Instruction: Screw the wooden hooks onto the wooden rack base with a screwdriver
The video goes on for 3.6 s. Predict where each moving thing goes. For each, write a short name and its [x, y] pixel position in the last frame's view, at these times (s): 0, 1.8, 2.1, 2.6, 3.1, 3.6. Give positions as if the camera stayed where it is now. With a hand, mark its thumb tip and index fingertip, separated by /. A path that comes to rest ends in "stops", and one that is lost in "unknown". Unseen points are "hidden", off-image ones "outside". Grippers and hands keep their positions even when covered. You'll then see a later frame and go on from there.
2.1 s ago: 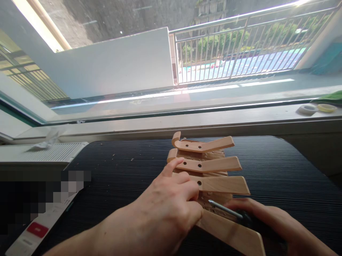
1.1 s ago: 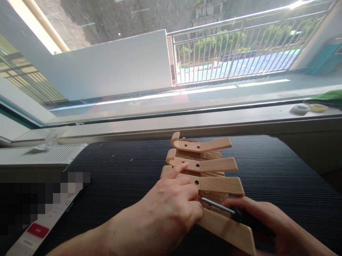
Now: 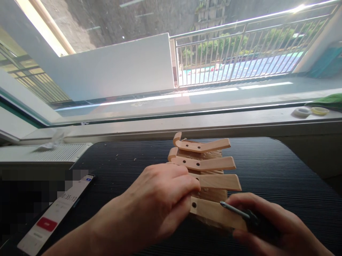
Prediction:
black-handled screwdriver: [252, 220] [259, 245] [258, 248] [255, 248] [252, 250] [251, 249]
left hand: [189, 196]/[197, 201] [199, 209]/[193, 219] [202, 208]/[196, 215] [186, 193]/[192, 202] [194, 207]/[194, 219] [198, 210]/[194, 220]
right hand: [233, 226]/[226, 205] [238, 238]/[230, 216] [235, 230]/[227, 209] [235, 229]/[223, 207] [233, 230]/[223, 210] [234, 230]/[224, 212]

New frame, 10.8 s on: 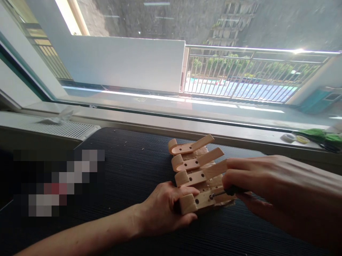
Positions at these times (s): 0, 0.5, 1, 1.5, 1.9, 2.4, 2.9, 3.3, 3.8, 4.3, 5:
black-handled screwdriver: hidden hidden [221, 170] [207, 146] [207, 145] [203, 143] [207, 142] stops
wooden rack with hooks: [201, 177] [202, 176] [198, 166] [192, 150] [193, 149] stops
left hand: [194, 218]/[199, 194] [193, 217]/[198, 193] [190, 197]/[194, 181] [176, 167]/[179, 154] [194, 155]/[196, 160] [196, 160]/[195, 162] [198, 160]/[196, 160] [200, 161]/[197, 163] [201, 159]/[197, 163] [200, 160]/[197, 161] [202, 158]/[194, 161]

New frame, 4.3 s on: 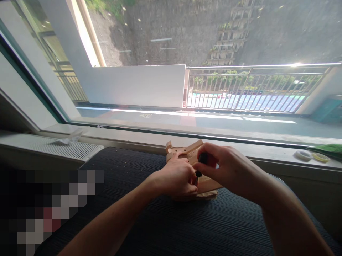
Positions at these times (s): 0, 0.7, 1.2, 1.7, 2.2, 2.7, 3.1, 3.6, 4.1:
right hand: [196, 165]/[201, 165] [200, 165]/[189, 155] [197, 162]/[189, 157] [197, 162]/[188, 158] [199, 167]/[191, 160] [199, 164]/[188, 157] [201, 164]/[188, 157] [204, 166]/[191, 157] [203, 166]/[191, 161]

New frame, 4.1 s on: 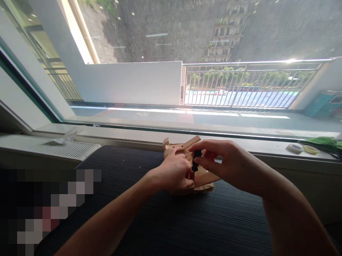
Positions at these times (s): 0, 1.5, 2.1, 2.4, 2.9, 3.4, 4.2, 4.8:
right hand: [199, 160]/[188, 156] [196, 160]/[183, 149] [198, 159]/[184, 153] [194, 157]/[186, 152] [196, 159]/[184, 154] [195, 162]/[183, 154] [194, 162]/[186, 156] [198, 159]/[189, 152]

